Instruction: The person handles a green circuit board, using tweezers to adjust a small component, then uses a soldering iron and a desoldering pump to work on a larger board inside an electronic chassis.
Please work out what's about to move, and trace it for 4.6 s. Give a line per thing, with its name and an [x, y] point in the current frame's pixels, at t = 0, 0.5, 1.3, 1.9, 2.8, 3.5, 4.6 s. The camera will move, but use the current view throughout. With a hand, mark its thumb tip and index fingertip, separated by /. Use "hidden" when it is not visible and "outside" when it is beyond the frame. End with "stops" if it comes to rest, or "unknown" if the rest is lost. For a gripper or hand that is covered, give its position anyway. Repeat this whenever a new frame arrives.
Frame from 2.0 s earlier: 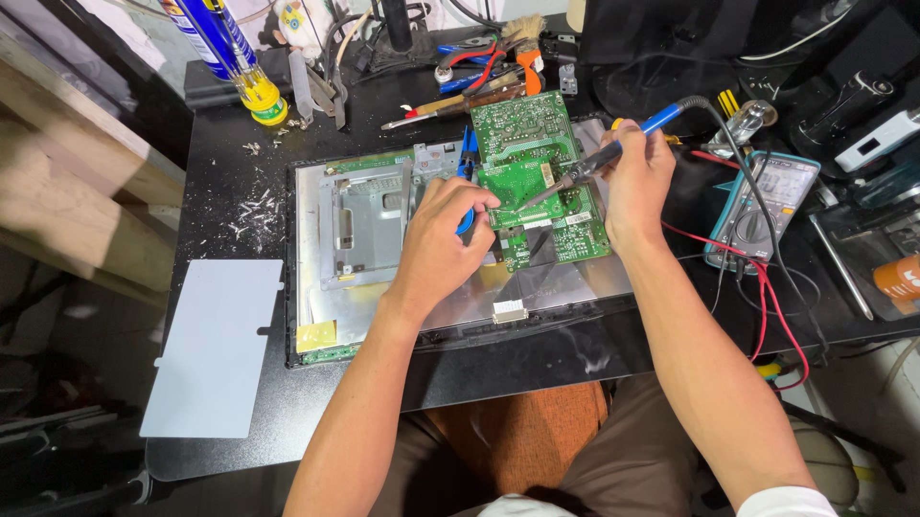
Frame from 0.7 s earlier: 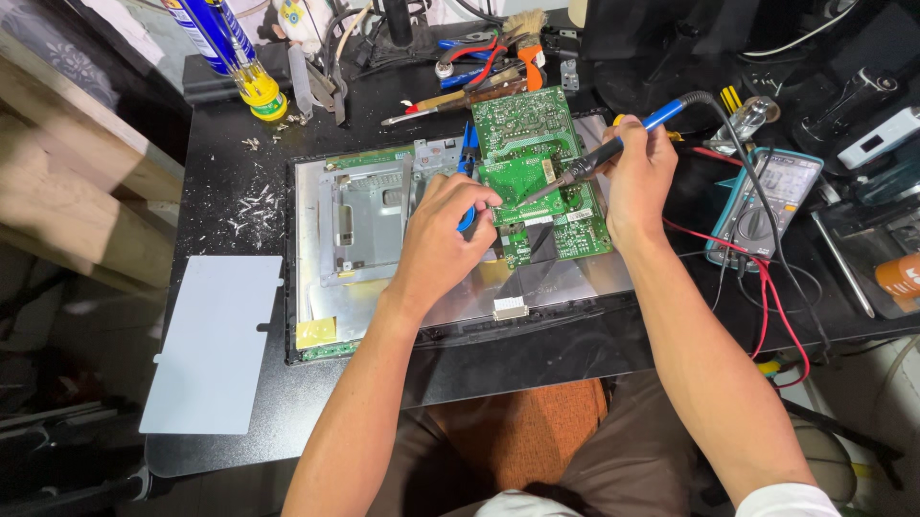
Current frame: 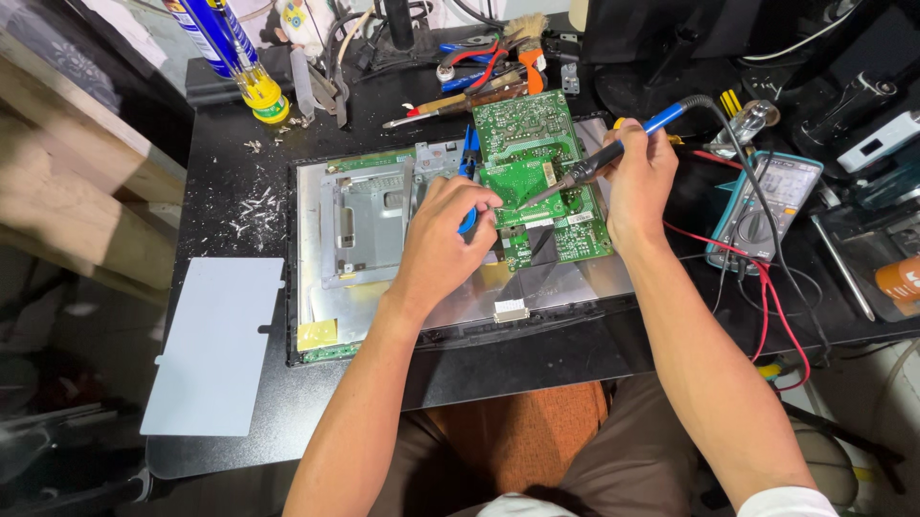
blue spool of solder wire: [469, 220] [418, 188] [412, 192] [433, 213] [436, 208] hidden hidden
blue and silver desoldering pump: [469, 167] [469, 167] [469, 167] [469, 167] [425, 144] [413, 62] [411, 132]
left hand: [491, 217]/[495, 202] [426, 201]/[433, 159] [423, 207]/[418, 165] [430, 231]/[440, 193] [425, 177]/[413, 151] [379, 60]/[398, 17] [368, 123]/[394, 97]

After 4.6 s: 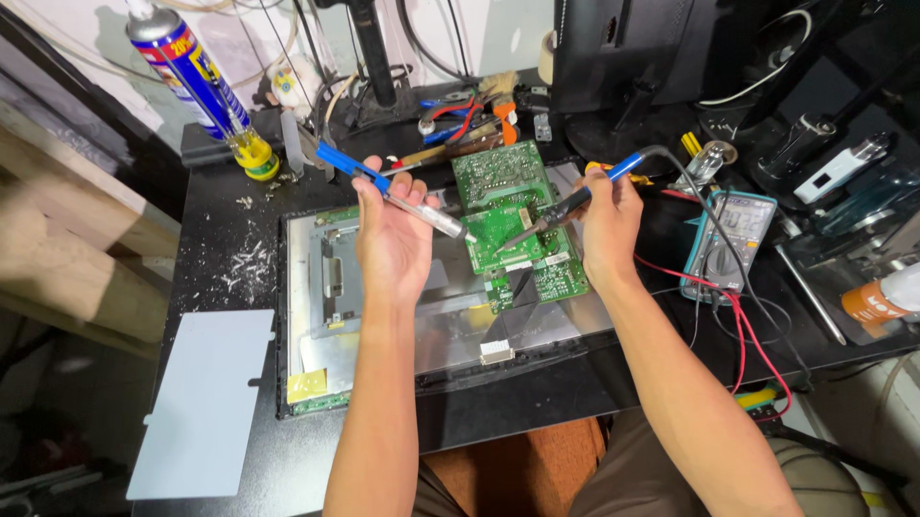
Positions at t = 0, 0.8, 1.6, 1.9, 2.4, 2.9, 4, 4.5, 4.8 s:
blue-handled soldering iron: [575, 200] [573, 202] [571, 201] [571, 201] [572, 201] [605, 193] [597, 193] [578, 172] [573, 170]
blue and silver desoldering pump: [394, 192] [405, 203] [413, 203] [417, 203] [429, 198] [407, 198] [323, 211] [206, 232] [156, 247]
left hand: [354, 185]/[377, 161] [368, 191]/[387, 174] [383, 192]/[402, 178] [389, 192]/[409, 178] [420, 194]/[435, 181] [360, 191]/[399, 177] [247, 214]/[325, 217] [122, 238]/[208, 238] [132, 241]/[168, 242]
right hand: [594, 172]/[584, 176] [594, 172]/[583, 179] [593, 174]/[583, 177] [592, 175]/[582, 178] [593, 176]/[582, 180] [634, 169]/[625, 180] [621, 165]/[611, 176] [604, 153]/[601, 161] [601, 153]/[590, 162]

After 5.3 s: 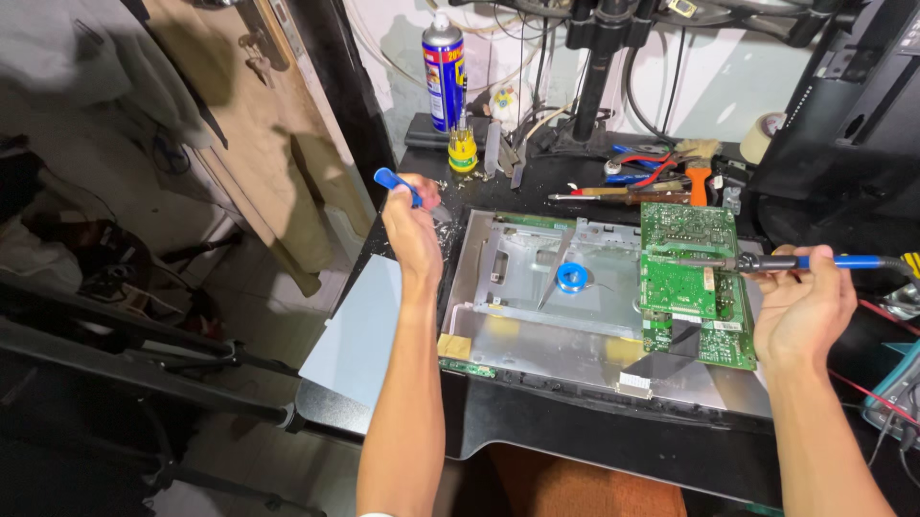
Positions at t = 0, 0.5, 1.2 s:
blue-handled soldering iron: [779, 261] [779, 272] [786, 296]
blue and silver desoldering pump: [411, 195] [568, 203] [608, 222]
left hand: [406, 191]/[423, 194] [563, 191]/[566, 173] [590, 203]/[607, 196]
right hand: [823, 254]/[802, 258] [826, 261]/[813, 266] [826, 282]/[813, 279]

